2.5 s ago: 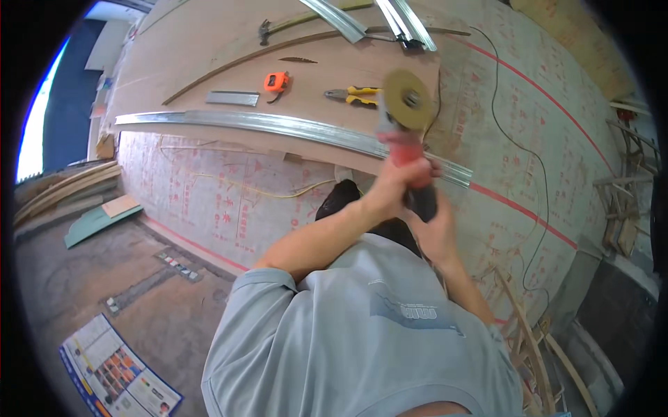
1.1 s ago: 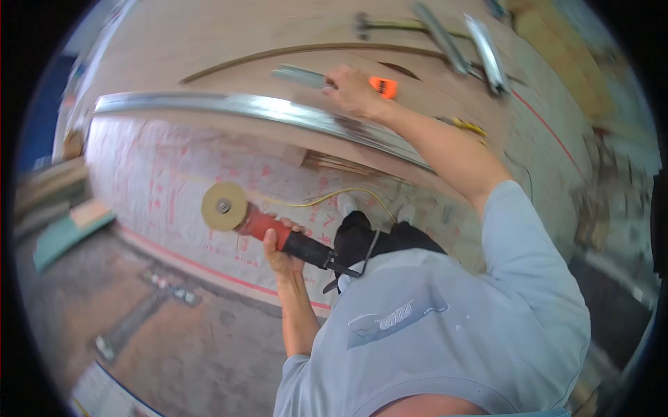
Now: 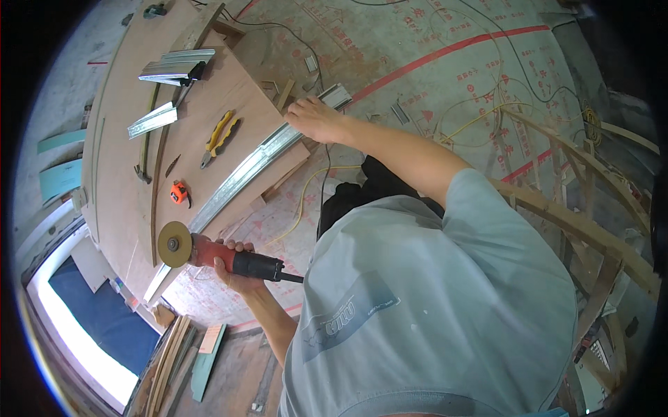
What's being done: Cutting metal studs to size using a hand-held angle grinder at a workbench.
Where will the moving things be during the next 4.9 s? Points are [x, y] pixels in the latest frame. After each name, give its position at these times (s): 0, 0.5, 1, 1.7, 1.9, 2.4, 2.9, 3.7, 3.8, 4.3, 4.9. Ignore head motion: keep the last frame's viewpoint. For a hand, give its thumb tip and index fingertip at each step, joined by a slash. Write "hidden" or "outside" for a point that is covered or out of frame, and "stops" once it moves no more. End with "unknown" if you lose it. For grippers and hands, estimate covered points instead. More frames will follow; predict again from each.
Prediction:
red angle grinder: [217, 255] [213, 248] [215, 241] [227, 211] [239, 202] [257, 190] [266, 183] [277, 188] [277, 191] [284, 223] [217, 272]
short metal stud piece: [310, 115] [312, 114] [313, 115] [312, 114] [312, 116] [301, 123] [302, 126] [303, 124] [303, 126] [302, 124] [235, 184]
left hand: [215, 261]/[219, 239] [212, 255]/[217, 234] [213, 245]/[220, 225] [232, 216]/[236, 200] [248, 206]/[248, 194] [272, 189]/[267, 184] [281, 180]/[271, 174] [292, 187]/[282, 179] [294, 190]/[284, 181] [300, 225]/[291, 219] [220, 270]/[219, 260]
right hand: [302, 125]/[293, 120] [303, 125]/[292, 119] [304, 125]/[292, 118] [313, 126]/[293, 118] [315, 127]/[293, 117] [314, 133]/[294, 118] [321, 127]/[299, 114] [320, 126]/[299, 112] [320, 127]/[298, 113] [315, 124]/[297, 109] [245, 183]/[233, 173]

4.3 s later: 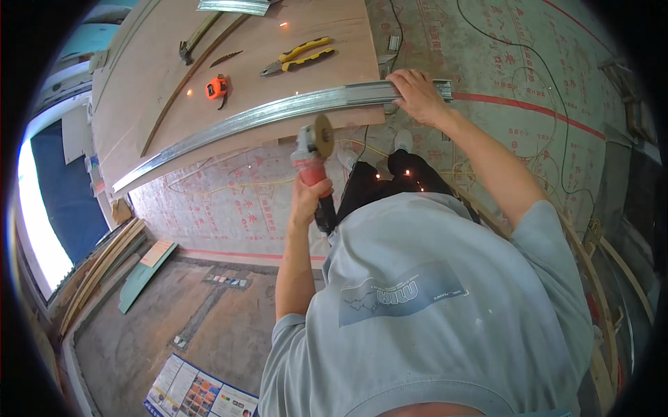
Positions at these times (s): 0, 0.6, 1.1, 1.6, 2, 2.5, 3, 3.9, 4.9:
red angle grinder: [314, 172] [215, 189] [212, 170] [219, 163] [222, 160] [224, 157] [226, 154] [246, 144] [257, 174]
short metal stud piece: [395, 92] [294, 106] [301, 105] [301, 104] [298, 105] [300, 105] [301, 105] [305, 107] [311, 104]
left hand: [330, 181]/[322, 171] [220, 189]/[223, 178] [216, 174]/[221, 164] [224, 167]/[229, 157] [227, 164]/[232, 155] [231, 161]/[234, 152] [232, 158]/[236, 149] [258, 148]/[254, 137] [267, 180]/[262, 169]
right hand: [396, 98]/[389, 76] [293, 113]/[286, 97] [305, 111]/[298, 95] [300, 108]/[297, 98] [298, 108]/[295, 98] [301, 109]/[297, 98] [302, 110]/[297, 98] [310, 115]/[299, 95] [313, 113]/[300, 92]

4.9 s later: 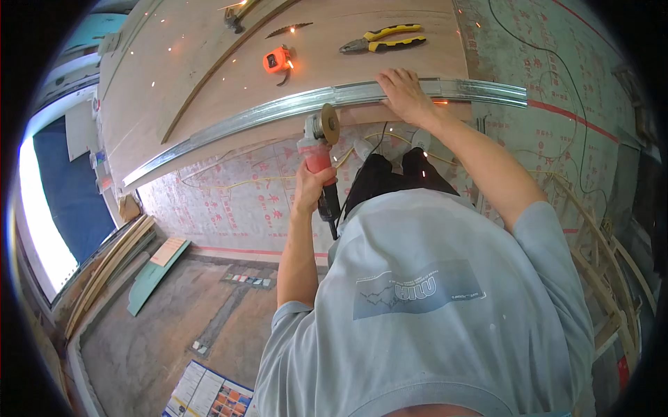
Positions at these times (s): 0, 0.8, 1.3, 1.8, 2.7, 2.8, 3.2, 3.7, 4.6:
red angle grinder: [319, 162] [280, 175] [269, 161] [260, 159] [269, 154] [270, 154] [286, 142] [299, 132] [294, 172]
long metal stud: [295, 104] [352, 93] [339, 100] stops
short metal stud piece: [386, 91] [461, 90] [356, 101] [364, 92] [362, 93] [362, 93] [367, 95] stops
left hand: [334, 168]/[325, 156] [294, 176]/[288, 170] [281, 165]/[276, 155] [270, 163]/[268, 156] [280, 160]/[278, 153] [281, 160]/[278, 154] [301, 144]/[294, 135] [314, 139]/[308, 127] [308, 181]/[302, 168]
right hand: [386, 101]/[376, 77] [460, 100]/[455, 76] [366, 111]/[362, 89] [361, 103]/[359, 82] [359, 97]/[355, 86] [359, 100]/[355, 86] [367, 106]/[359, 84] [370, 107]/[361, 83] [370, 102]/[364, 80]

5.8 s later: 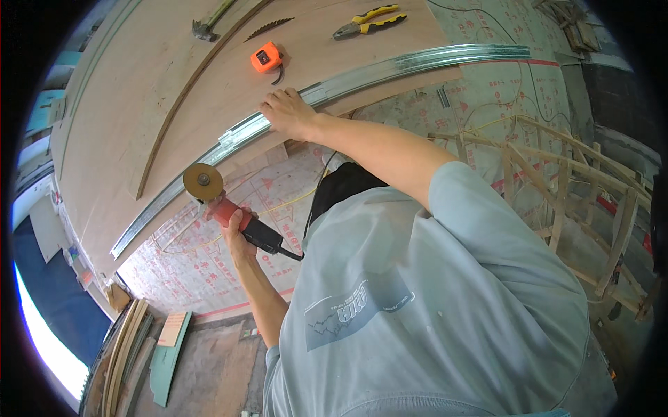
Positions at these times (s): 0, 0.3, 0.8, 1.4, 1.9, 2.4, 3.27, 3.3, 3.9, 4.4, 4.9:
red angle grinder: [229, 213] [230, 213] [232, 213] [231, 205] [233, 195] [226, 175] [238, 189] [239, 191] [223, 218] [291, 86] [541, 94]
long metal stud: [339, 83] [339, 83] [339, 83] [339, 83] [339, 83] [339, 83] [339, 83] [339, 83] [339, 83] [339, 83] [351, 74]
short metal stud piece: [272, 113] [271, 111] [270, 113] [273, 113] [279, 116] [281, 117] [282, 115] [282, 115] [241, 85] [228, 104] [228, 104]
left hand: [240, 212]/[232, 205] [240, 211]/[233, 205] [242, 211]/[236, 205] [241, 204]/[238, 199] [241, 193]/[237, 190] [240, 175]/[233, 169] [252, 189]/[244, 181] [253, 191]/[245, 182] [238, 216]/[230, 209] [331, 88]/[314, 74] [425, 72]/[418, 45]
right hand: [274, 127]/[263, 108] [273, 126]/[263, 108] [272, 119]/[264, 110] [275, 120]/[265, 110] [278, 122]/[267, 109] [283, 126]/[266, 107] [282, 124]/[268, 107] [282, 124]/[268, 107] [228, 103]/[224, 82] [336, 129]/[336, 85] [520, 115]/[529, 107]

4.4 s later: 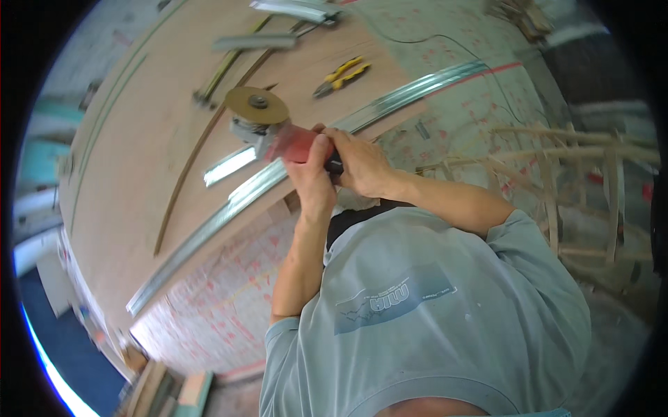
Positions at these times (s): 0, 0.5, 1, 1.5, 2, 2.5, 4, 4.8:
red angle grinder: [290, 142] [502, 98] [501, 105] [486, 100] [435, 90] [408, 97] [411, 106] [411, 107]
long metal stud: [297, 158] [357, 117] [338, 128] [342, 125] [351, 124] stops
left hand: [324, 139]/[308, 129] [401, 110]/[390, 87] [346, 136]/[344, 115] [357, 131]/[346, 107] [383, 120]/[374, 100] [389, 120]/[383, 99] stops
right hand: [333, 174]/[327, 136] [488, 124]/[495, 114] [492, 127]/[496, 122] [481, 121]/[483, 116] [446, 122]/[446, 108] [422, 129]/[426, 118] [422, 138]/[426, 127] [423, 142]/[428, 132]

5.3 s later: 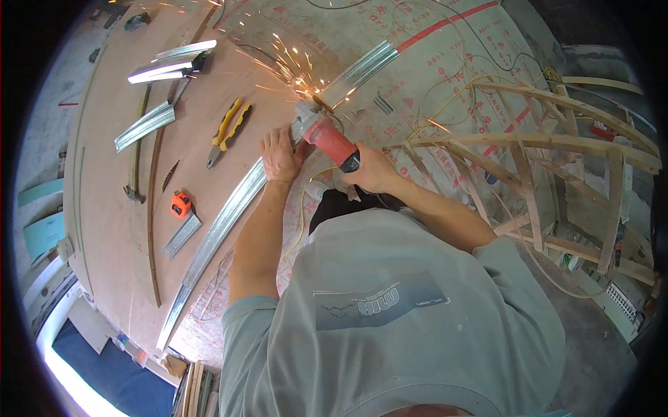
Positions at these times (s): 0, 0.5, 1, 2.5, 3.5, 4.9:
red angle grinder: [328, 137] [325, 136] [327, 139] [325, 137] [364, 137] [318, 112]
long metal stud: [260, 173] [259, 172] [259, 173] [255, 175] [230, 208] [274, 155]
left hand: [306, 142]/[290, 123] [303, 144]/[288, 124] [300, 145]/[288, 124] [302, 140]/[286, 122] [277, 173]/[252, 145] [299, 146]/[291, 115]
right hand: [344, 176]/[354, 156] [344, 178]/[354, 158] [349, 180]/[356, 158] [347, 179]/[354, 160] [374, 182]/[381, 165] [340, 153]/[349, 133]

